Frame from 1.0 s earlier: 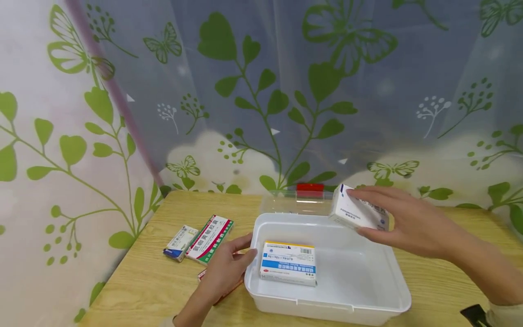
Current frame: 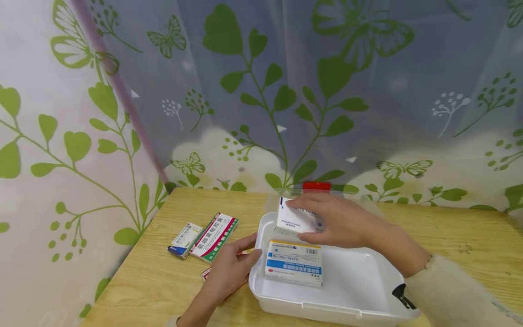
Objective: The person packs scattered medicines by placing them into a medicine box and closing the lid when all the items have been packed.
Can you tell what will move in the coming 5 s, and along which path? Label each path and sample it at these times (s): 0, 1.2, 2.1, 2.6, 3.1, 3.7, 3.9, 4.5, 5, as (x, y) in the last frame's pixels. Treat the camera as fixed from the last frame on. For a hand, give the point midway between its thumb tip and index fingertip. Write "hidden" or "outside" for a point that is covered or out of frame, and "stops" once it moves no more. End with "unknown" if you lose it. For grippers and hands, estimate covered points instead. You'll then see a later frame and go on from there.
white medicine box with grey lettering: (297, 218) (284, 248) (283, 253) (282, 254) (283, 253) (288, 253) stops
right hand: (292, 218) (279, 243) (279, 251) (281, 252) (280, 251) (295, 245) (299, 241) (321, 226) (374, 223)

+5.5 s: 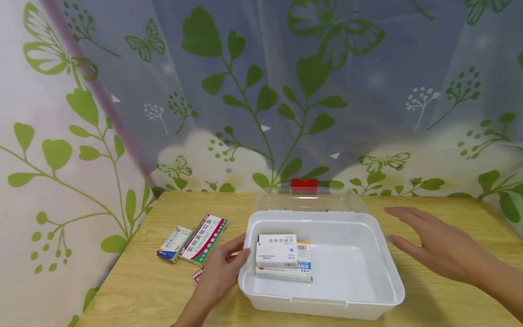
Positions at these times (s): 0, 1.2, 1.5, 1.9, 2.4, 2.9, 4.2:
red-orange medicine box: (198, 276) (198, 276) (198, 276) (198, 276) (198, 276) (198, 276) (223, 271)
left hand: (251, 237) (250, 237) (250, 237) (250, 237) (250, 237) (251, 236) (228, 269)
right hand: (379, 219) (374, 237) stops

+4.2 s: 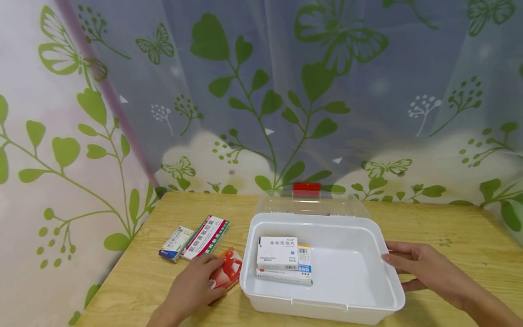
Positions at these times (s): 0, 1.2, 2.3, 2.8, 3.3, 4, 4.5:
red-orange medicine box: (224, 272) (224, 274) (255, 211) (325, 238) (350, 254) (344, 263) (342, 267)
left hand: (229, 270) (230, 268) (258, 209) (322, 235) (347, 251) (341, 260) (332, 266)

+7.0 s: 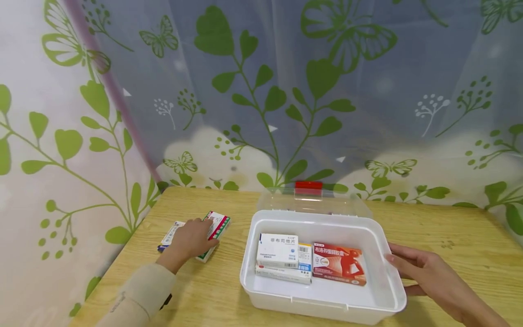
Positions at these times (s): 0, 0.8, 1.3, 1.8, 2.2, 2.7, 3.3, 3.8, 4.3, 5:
white medicine box with green and magenta stripes: (208, 235) (208, 236) (208, 236) (207, 236) (211, 227) (245, 209) (297, 250) (298, 271) (305, 267) (336, 253)
left hand: (217, 231) (220, 226) (221, 226) (220, 226) (224, 215) (255, 205) (304, 246) (306, 268) (311, 266) (337, 255)

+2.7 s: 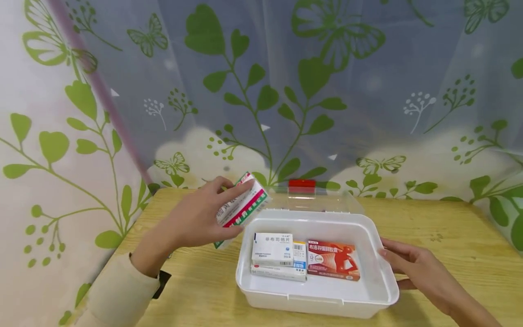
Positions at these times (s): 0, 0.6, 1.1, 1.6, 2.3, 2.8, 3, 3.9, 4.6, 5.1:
white medicine box with green and magenta stripes: (239, 207) (292, 247) (293, 268) (299, 265) (328, 250) (332, 253) stops
left hand: (249, 204) (299, 243) (301, 265) (306, 263) (332, 251) (337, 254) (337, 255) (328, 260) (294, 204) (203, 200)

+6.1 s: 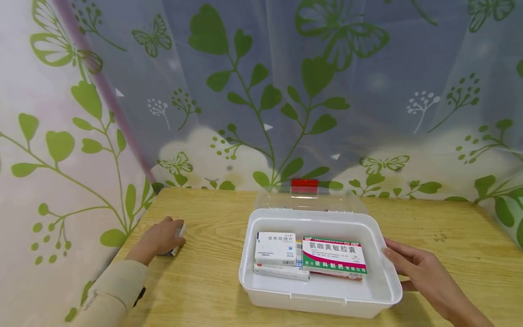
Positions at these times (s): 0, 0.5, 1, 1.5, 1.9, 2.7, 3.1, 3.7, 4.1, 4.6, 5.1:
small white medicine box with blue end: (175, 239) (175, 239) (179, 232) (215, 209) (250, 203) (292, 261) (293, 275) stops
left hand: (189, 229) (189, 228) (191, 223) (226, 208) (261, 209) (297, 266) (297, 278) (293, 279) (291, 279) (290, 280) (298, 265)

